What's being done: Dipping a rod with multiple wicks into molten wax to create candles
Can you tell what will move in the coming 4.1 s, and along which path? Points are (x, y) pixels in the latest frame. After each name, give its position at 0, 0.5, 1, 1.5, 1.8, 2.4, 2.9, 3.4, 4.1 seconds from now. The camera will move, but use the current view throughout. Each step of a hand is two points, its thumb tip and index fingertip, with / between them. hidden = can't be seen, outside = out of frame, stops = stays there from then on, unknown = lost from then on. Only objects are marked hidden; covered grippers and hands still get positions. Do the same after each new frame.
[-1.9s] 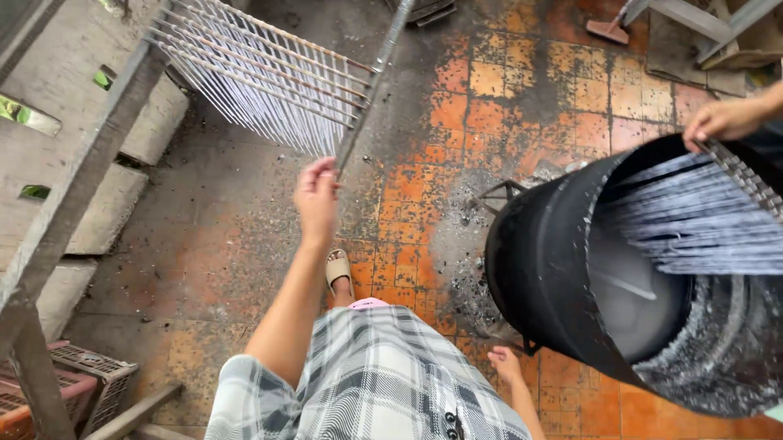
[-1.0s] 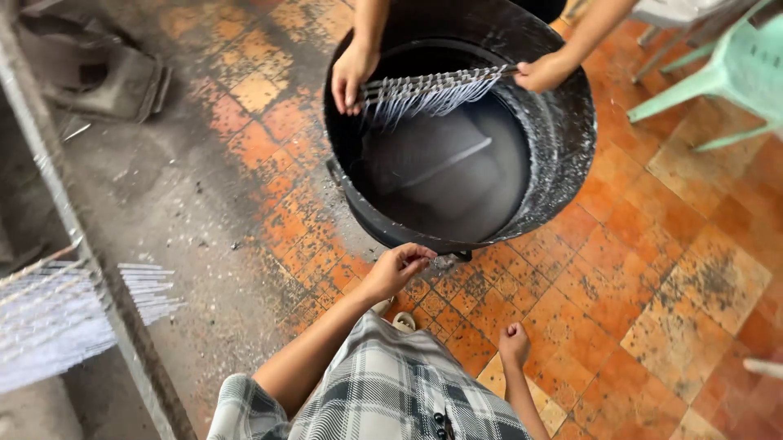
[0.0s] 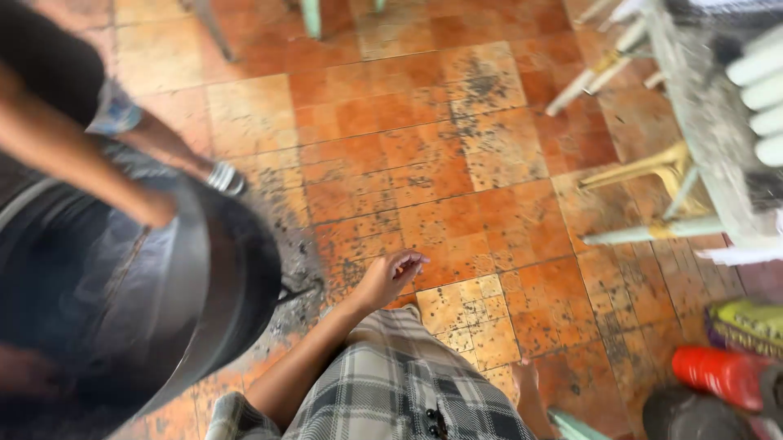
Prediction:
left hand: (417, 265)/(426, 259) (439, 153)/(443, 155) outside outside outside outside outside outside outside
right hand: (510, 362)/(523, 358) (489, 308)/(497, 307) (513, 194)/(514, 194) (565, 139)/(558, 137) outside outside outside outside outside/(701, 8)

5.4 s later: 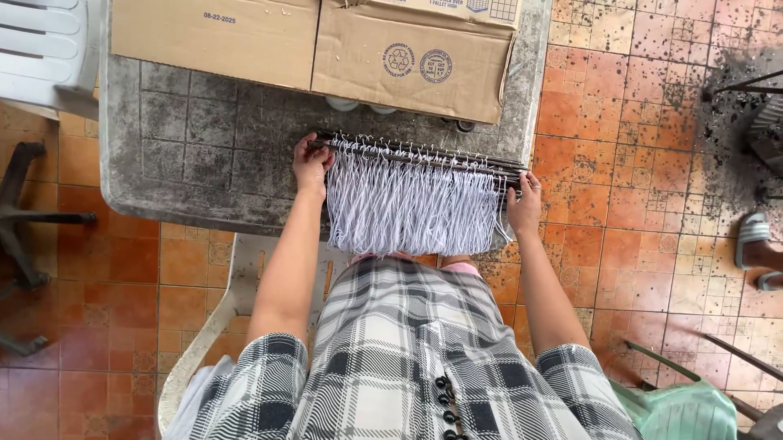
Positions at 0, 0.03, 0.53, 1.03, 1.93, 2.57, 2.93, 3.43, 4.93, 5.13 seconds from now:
left hand: (327, 149)/(314, 137) (327, 149)/(314, 137) (320, 147)/(313, 137) (313, 145)/(313, 138) (303, 144)/(304, 138) (328, 147)/(307, 133) (334, 146)/(308, 129) (323, 144)/(308, 130) (306, 137)/(307, 142) (311, 137)/(311, 141)

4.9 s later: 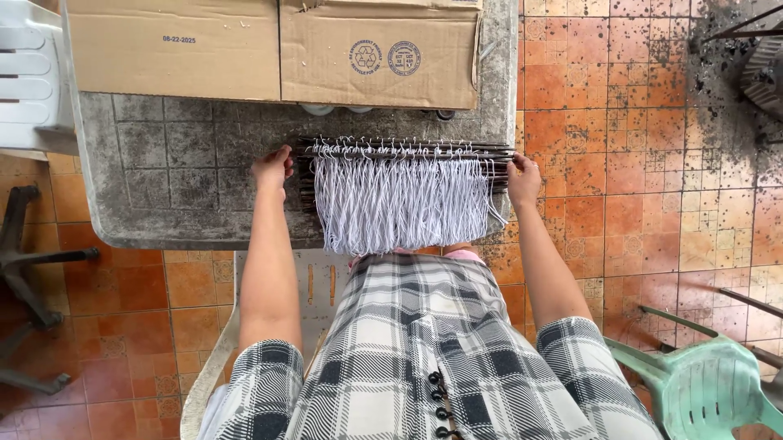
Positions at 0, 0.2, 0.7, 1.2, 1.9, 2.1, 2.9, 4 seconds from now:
dark rod with white wicks: (401, 154) (403, 155) (407, 161) (436, 185) (700, 275) (779, 298) outside outside
left hand: (288, 148)/(289, 153) (293, 147)/(293, 151) (291, 153)/(297, 156) (306, 168)/(314, 172) (597, 208)/(598, 213) (674, 217)/(674, 222) outside outside
right hand: (507, 164)/(514, 155) (508, 161)/(513, 153) (515, 164)/(521, 155) (564, 195)/(567, 190) outside outside outside outside

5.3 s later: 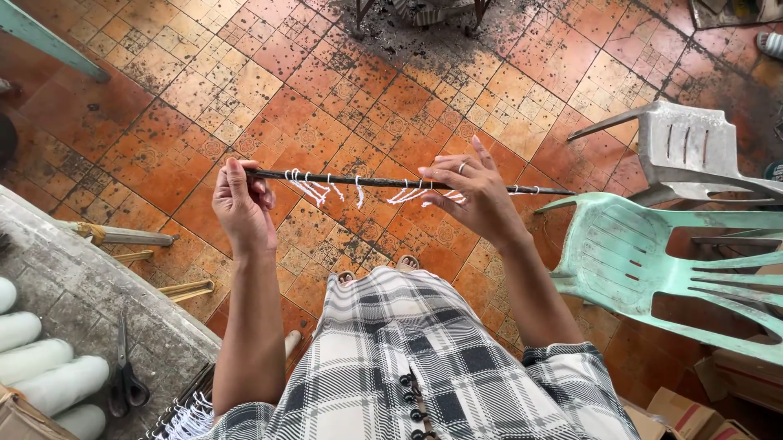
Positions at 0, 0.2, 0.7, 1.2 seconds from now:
dark rod with white wicks: (404, 183) (398, 183) (413, 183) (419, 169)
left hand: (228, 162)/(253, 167) (227, 164)/(252, 167) (240, 174)/(264, 176) (251, 182)/(274, 183)
right hand: (423, 198)/(423, 173) (429, 194)/(428, 178) (379, 200)/(378, 174) (382, 205)/(386, 196)

